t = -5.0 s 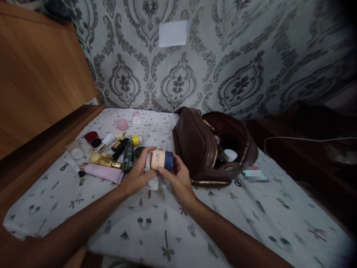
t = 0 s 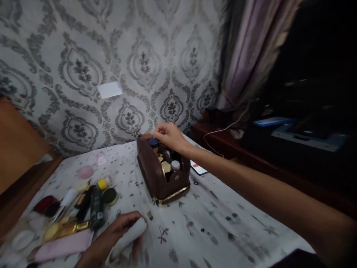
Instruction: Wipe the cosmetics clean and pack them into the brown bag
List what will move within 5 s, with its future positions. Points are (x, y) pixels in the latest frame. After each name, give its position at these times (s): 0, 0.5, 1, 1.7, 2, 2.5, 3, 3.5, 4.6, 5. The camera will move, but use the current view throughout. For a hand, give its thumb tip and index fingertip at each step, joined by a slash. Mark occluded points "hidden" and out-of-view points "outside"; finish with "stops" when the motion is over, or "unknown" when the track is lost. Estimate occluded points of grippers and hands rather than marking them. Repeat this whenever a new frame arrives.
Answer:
white wipe: (128, 237) (122, 248) (35, 200) (37, 192) (87, 215) (109, 220) (93, 223) (105, 207) (108, 208) (109, 209)
red jar with gold lid: (45, 205) (45, 205) (59, 201) (84, 196) (97, 193) (121, 207) (110, 219) (109, 219) (115, 210) (118, 209)
left hand: (141, 228)/(144, 231) (127, 241)/(139, 238) (45, 192)/(47, 184) (53, 188)/(46, 187) (87, 186)/(99, 186) (117, 210)/(113, 199) (95, 196)/(101, 199) (96, 200)/(116, 196) (99, 204)/(109, 208) (112, 203)/(115, 195)
right hand: (151, 133)/(156, 138) (114, 188)/(124, 198) (108, 207)/(114, 216) (109, 209)/(114, 216) (110, 201)/(110, 192) (113, 224)/(116, 197) (111, 232)/(112, 209) (110, 226)/(114, 211) (114, 217)/(119, 204) (113, 224)/(116, 203)

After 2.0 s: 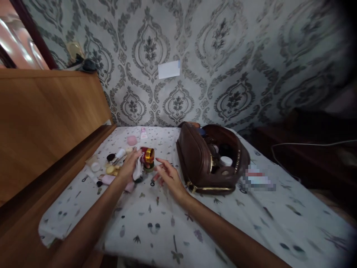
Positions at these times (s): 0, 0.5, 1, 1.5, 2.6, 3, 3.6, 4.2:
white wipe: (138, 169) (153, 180) (142, 176) (152, 169) (155, 170) (154, 172) (152, 173) (150, 174)
red jar with gold lid: (147, 156) (164, 175) (154, 179) (155, 179) (160, 174) (162, 175) (157, 176) (156, 181)
left hand: (142, 148)/(147, 152) (161, 175)/(157, 166) (146, 158)/(148, 162) (148, 161)/(160, 165) (149, 164)/(155, 171) (158, 169)/(159, 164) unknown
right hand: (157, 167)/(155, 160) (156, 184)/(158, 166) (154, 188)/(155, 174) (154, 183)/(157, 175) (158, 179)/(161, 172) (157, 183)/(159, 170) (153, 187)/(159, 166) (154, 189)/(154, 170)

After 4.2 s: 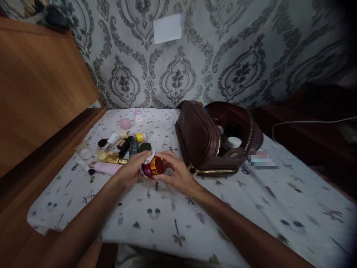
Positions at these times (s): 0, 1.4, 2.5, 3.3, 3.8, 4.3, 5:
white wipe: (147, 160) (148, 161) (145, 170) (141, 163) (145, 169) (149, 174) (154, 178)
red jar with gold lid: (154, 167) (163, 159) (158, 163) (151, 171) (152, 170) (160, 156) (167, 158)
left hand: (156, 151)/(155, 156) (155, 150)/(156, 151) (154, 151)/(162, 156) (153, 154)/(150, 152) (146, 156)/(148, 154) (156, 168)/(150, 161) (167, 168)/(158, 153)
right hand: (153, 176)/(152, 155) (155, 167)/(162, 152) (151, 175)/(155, 150) (149, 185)/(148, 160) (151, 181)/(152, 157) (154, 171)/(163, 149) (159, 164)/(168, 153)

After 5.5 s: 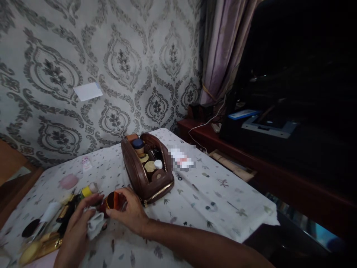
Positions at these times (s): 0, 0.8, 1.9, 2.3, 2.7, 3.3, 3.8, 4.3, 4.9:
white wipe: (95, 223) (103, 216) (95, 227) (99, 227) (103, 231) (110, 234) stops
red jar with gold lid: (112, 203) (113, 203) (106, 213) (109, 196) (140, 131) (139, 149) stops
left hand: (99, 207)/(98, 195) (102, 197)/(103, 194) (101, 199)/(106, 197) (101, 201)/(105, 199) (108, 203)/(112, 204) (118, 205)/(120, 209) stops
right hand: (105, 215)/(112, 199) (104, 217)/(110, 202) (96, 237)/(100, 204) (99, 211)/(108, 187) (136, 138)/(140, 127) (142, 155)/(141, 151) (139, 154)/(140, 148) stops

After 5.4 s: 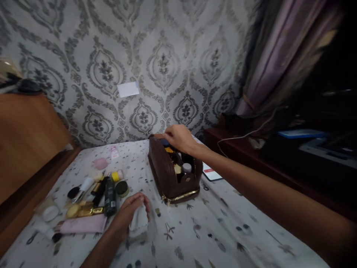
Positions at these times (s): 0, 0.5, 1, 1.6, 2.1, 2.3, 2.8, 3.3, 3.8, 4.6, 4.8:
white wipe: (139, 220) (127, 212) (130, 212) (93, 165) (94, 167) (95, 168) (115, 206) (127, 197) (111, 203) (118, 205) (116, 204)
round pink jar: (100, 164) (100, 164) (100, 164) (100, 164) (101, 163) (100, 158) (126, 186) (133, 199) (118, 206) (124, 201) (124, 201)
left hand: (148, 196)/(147, 202) (134, 189)/(134, 193) (134, 191)/(133, 196) (101, 161)/(100, 161) (102, 158)/(99, 157) (97, 153)/(99, 155) (122, 180)/(123, 180) (128, 192)/(131, 185) (119, 184)/(123, 183) (119, 188)/(122, 187) unknown
right hand: (163, 136)/(166, 141) (130, 188)/(130, 194) (130, 185)/(130, 190) (128, 188)/(127, 193) (128, 187)/(128, 194) (128, 188)/(128, 194) (122, 199)/(129, 177) (121, 206)/(128, 188) (119, 213)/(119, 198) (117, 217)/(120, 188) (116, 218)/(121, 186)

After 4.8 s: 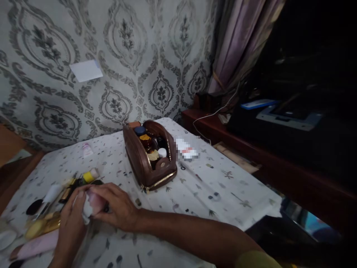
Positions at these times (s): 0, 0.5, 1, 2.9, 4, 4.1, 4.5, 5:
white wipe: (87, 208) (80, 209) (73, 208) (91, 218) (110, 214) (111, 212) (112, 203) (116, 199)
round pink jar: (96, 201) (91, 203) (84, 206) (95, 195) (111, 186) (114, 185) (123, 193) (126, 195)
right hand: (88, 222)/(89, 186) (85, 219)/(90, 190) (83, 221)/(88, 192) (87, 214)/(96, 180) (102, 207)/(111, 172) (105, 203)/(115, 170) (111, 210)/(120, 180) (116, 213)/(119, 181)

